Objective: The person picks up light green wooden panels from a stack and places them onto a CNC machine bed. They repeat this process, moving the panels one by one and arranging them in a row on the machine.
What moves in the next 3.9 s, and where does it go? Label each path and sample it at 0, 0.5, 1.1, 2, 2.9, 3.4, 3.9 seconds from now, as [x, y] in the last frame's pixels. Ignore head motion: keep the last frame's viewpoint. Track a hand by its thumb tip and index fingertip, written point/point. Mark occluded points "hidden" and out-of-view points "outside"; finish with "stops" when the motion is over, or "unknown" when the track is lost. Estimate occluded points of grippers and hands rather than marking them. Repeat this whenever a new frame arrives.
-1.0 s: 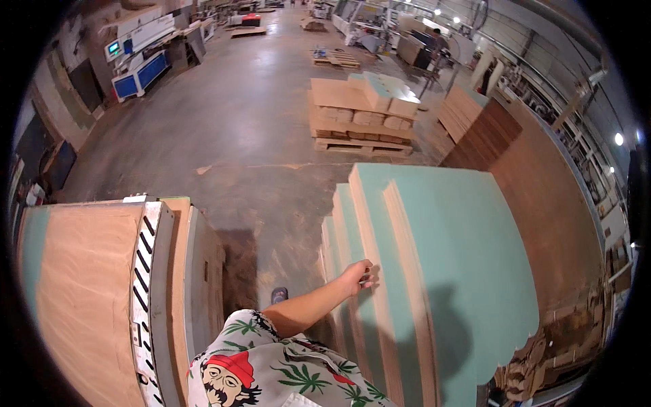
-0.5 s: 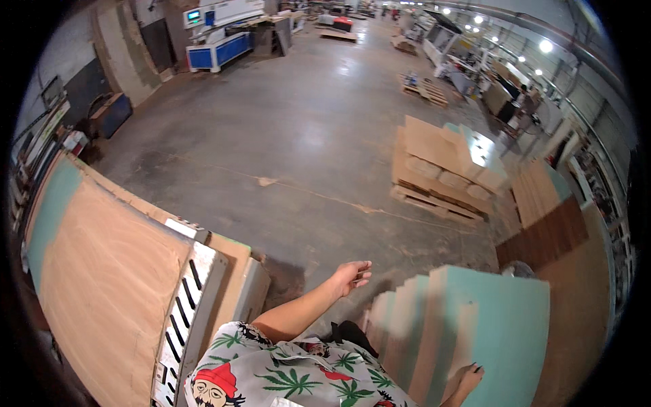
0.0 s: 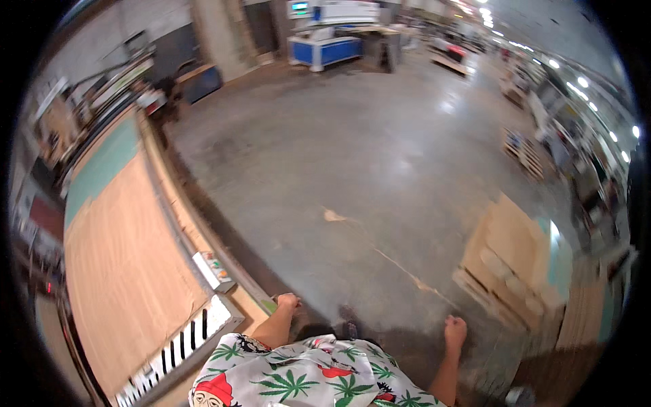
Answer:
left hand: [299, 296]/[299, 294] [297, 287]/[294, 288] [243, 197]/[241, 203] [185, 161]/[188, 163] [148, 111]/[149, 112] [138, 113]/[140, 112] [148, 109]/[149, 111]
right hand: [451, 318]/[452, 322] [369, 214]/[370, 213] [340, 181]/[342, 182] [259, 129]/[261, 129] [197, 92]/[198, 93] [196, 103]/[198, 104] [167, 98]/[168, 100]

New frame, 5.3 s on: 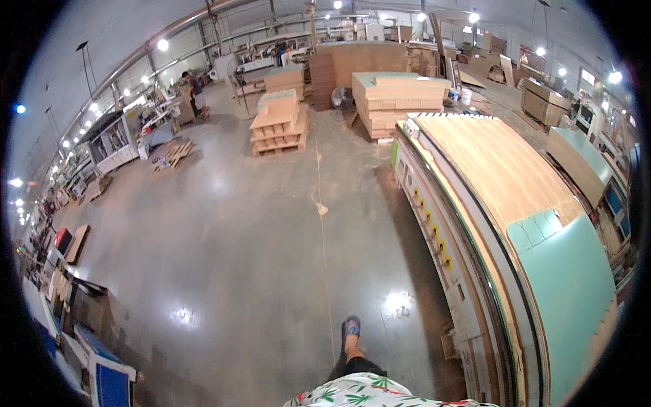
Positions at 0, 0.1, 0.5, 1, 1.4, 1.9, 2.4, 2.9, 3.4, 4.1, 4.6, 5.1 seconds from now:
small arch-shaped light green panel: [572, 378] [572, 378] [572, 378] [572, 378] [572, 378] [572, 378] [572, 378] [572, 378] [572, 378] hidden hidden [575, 362]
left hand: [277, 385]/[277, 386] [278, 370]/[278, 370] [256, 290]/[254, 287] [257, 325]/[256, 326] [265, 302]/[263, 303] [334, 309]/[336, 305] [387, 339]/[386, 336] [543, 371]/[543, 369] outside/[548, 406] [548, 397]/[553, 392] [549, 386]/[554, 382] [522, 349]/[524, 345]
right hand: [424, 377]/[423, 384] [419, 351]/[417, 359] [397, 120]/[387, 126] [378, 335]/[382, 334] [393, 389]/[393, 390] outside outside outside [564, 383]/[568, 381] unknown

